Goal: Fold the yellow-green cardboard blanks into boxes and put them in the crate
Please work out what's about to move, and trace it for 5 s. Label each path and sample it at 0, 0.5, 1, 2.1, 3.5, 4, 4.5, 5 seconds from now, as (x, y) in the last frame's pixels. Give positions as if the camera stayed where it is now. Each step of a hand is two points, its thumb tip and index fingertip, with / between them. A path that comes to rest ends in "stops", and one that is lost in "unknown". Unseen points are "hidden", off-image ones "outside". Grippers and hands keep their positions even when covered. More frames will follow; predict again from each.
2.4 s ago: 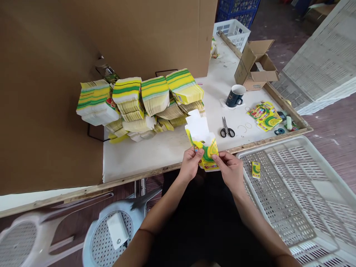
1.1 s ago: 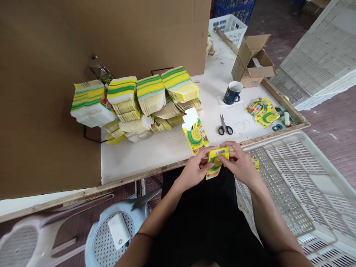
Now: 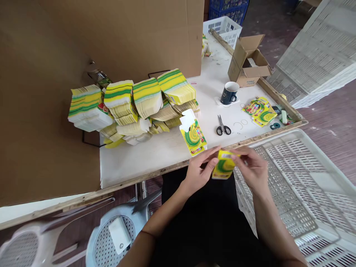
yellow-green cardboard box blank: (224, 165) (264, 154) stops
yellow-green cardboard box blank: (193, 136) (204, 139) (202, 150) (214, 165) (217, 161) (218, 161) (266, 174) (266, 174)
yellow-green cardboard box blank: hidden (189, 135) (189, 135) (189, 135) (189, 135) (189, 135) (194, 136) (216, 130)
left hand: (216, 160)/(219, 147) (212, 157)/(209, 139) (197, 151)/(210, 144) (214, 166)/(207, 154) (218, 161)/(215, 146) (221, 162)/(216, 147) (215, 157)/(205, 134) (203, 153)/(196, 137)
right hand: (235, 155)/(235, 152) (214, 145)/(215, 143) (211, 154)/(210, 153) (219, 153)/(215, 152) (219, 156)/(219, 145) (222, 152)/(219, 147) (226, 145)/(228, 140) (224, 140)/(225, 139)

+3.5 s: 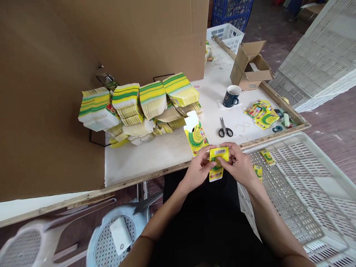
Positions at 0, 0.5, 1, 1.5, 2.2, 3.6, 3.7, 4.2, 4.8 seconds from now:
yellow-green cardboard box blank: (217, 162) (219, 162) (262, 176) stops
yellow-green cardboard box blank: (196, 136) (196, 136) (197, 136) (219, 131) (181, 153) (203, 150) (204, 150) (204, 149) (213, 155)
left hand: (219, 163)/(217, 148) (222, 164)/(217, 149) (216, 158)/(207, 136) (204, 153)/(198, 137) (175, 154)/(188, 143) (203, 149)/(209, 145) (204, 150)/(209, 146) (203, 148)/(205, 146) (212, 160)/(204, 141)
right hand: (221, 158)/(220, 147) (223, 154)/(221, 149) (228, 148)/(229, 143) (226, 142)/(227, 141) (206, 154)/(203, 154) (209, 156)/(207, 153) (209, 156)/(207, 156) (211, 157)/(212, 162) (221, 155)/(224, 141)

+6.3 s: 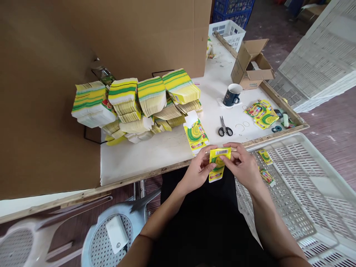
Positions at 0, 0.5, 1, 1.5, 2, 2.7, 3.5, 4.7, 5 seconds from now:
yellow-green cardboard box blank: (218, 163) (219, 162) (236, 154) (248, 169) stops
yellow-green cardboard box blank: (195, 135) (195, 135) (195, 135) (198, 133) (203, 132) (209, 130) (205, 144) (218, 161) (219, 164)
left hand: (220, 166)/(218, 148) (222, 165)/(217, 147) (217, 158)/(215, 140) (217, 158)/(212, 136) (211, 153)/(206, 134) (196, 137)/(189, 127) (204, 146)/(210, 141) (218, 164)/(212, 151) (219, 165)/(211, 138)
right hand: (222, 156)/(223, 147) (223, 157)/(223, 146) (245, 151)/(247, 145) (212, 144)/(212, 142) (214, 142)/(215, 144) (220, 141)/(220, 145) (213, 151)/(212, 147) (225, 153)/(222, 147) (227, 152)/(226, 145)

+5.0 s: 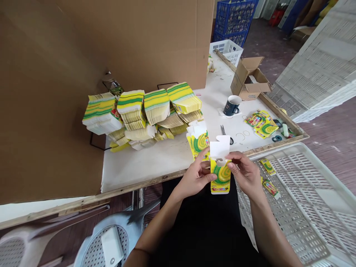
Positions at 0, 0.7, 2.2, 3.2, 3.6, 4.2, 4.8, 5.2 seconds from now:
yellow-green cardboard box blank: (220, 174) (217, 170) (257, 188) stops
yellow-green cardboard box blank: (200, 142) (200, 142) (215, 147) (207, 163) (213, 160) (220, 181) (221, 175) (222, 175)
left hand: (220, 176)/(212, 149) (217, 171)/(218, 154) (204, 155)/(202, 143) (206, 157)/(209, 160) (213, 162)/(201, 147) (218, 182)/(214, 166) (219, 180)/(219, 160) (220, 178)/(220, 158)
right hand: (228, 162)/(227, 156) (224, 163)/(223, 155) (222, 155)/(224, 150) (210, 167)/(212, 163) (216, 161)/(221, 157) (228, 168)/(225, 165) (240, 165)/(228, 161) (227, 169)/(224, 158)

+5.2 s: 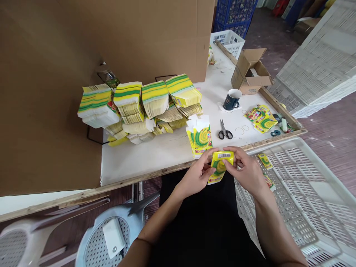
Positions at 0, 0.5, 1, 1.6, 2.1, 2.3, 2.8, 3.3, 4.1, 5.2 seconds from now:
yellow-green cardboard box blank: (220, 166) (220, 166) (271, 151) (258, 162) stops
yellow-green cardboard box blank: (202, 137) (202, 137) (198, 138) (205, 139) (208, 140) (206, 141) (207, 153) (207, 157) (213, 175) (218, 173)
left hand: (218, 169)/(219, 149) (221, 170)/(217, 149) (212, 156)/(209, 139) (207, 152)/(205, 138) (204, 151)/(197, 134) (202, 148)/(193, 133) (205, 158)/(212, 147) (206, 152)/(207, 155) (216, 176)/(208, 161) (217, 173)/(218, 155)
right hand: (225, 160)/(223, 150) (227, 157)/(226, 150) (265, 150)/(271, 145) (218, 144)/(219, 147) (218, 149)/(218, 147) (216, 150)/(216, 146) (218, 158)/(219, 153) (213, 160)/(215, 161) (221, 159)/(220, 161) (219, 164)/(218, 155)

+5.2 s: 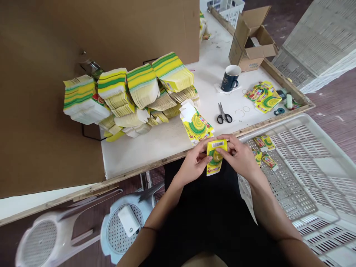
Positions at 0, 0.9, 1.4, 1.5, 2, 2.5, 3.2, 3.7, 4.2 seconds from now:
yellow-green cardboard box blank: (215, 156) (223, 156) (276, 151) stops
yellow-green cardboard box blank: (196, 125) (196, 125) (206, 130) (208, 128) (204, 139) (205, 146) (207, 146) (206, 152) (208, 151)
left hand: (215, 157)/(216, 139) (222, 158)/(223, 140) (210, 143)/(210, 130) (208, 142)/(205, 125) (199, 138)/(211, 134) (201, 142)/(211, 141) (207, 147)/(213, 139) (207, 149)/(216, 147) (207, 151)/(216, 145)
right hand: (218, 148)/(216, 139) (231, 146)/(231, 143) (218, 131)/(221, 126) (217, 128)/(219, 125) (214, 143)/(213, 141) (208, 147)/(211, 129) (209, 147)/(210, 139) (216, 146)/(210, 146) (217, 144)/(211, 145)

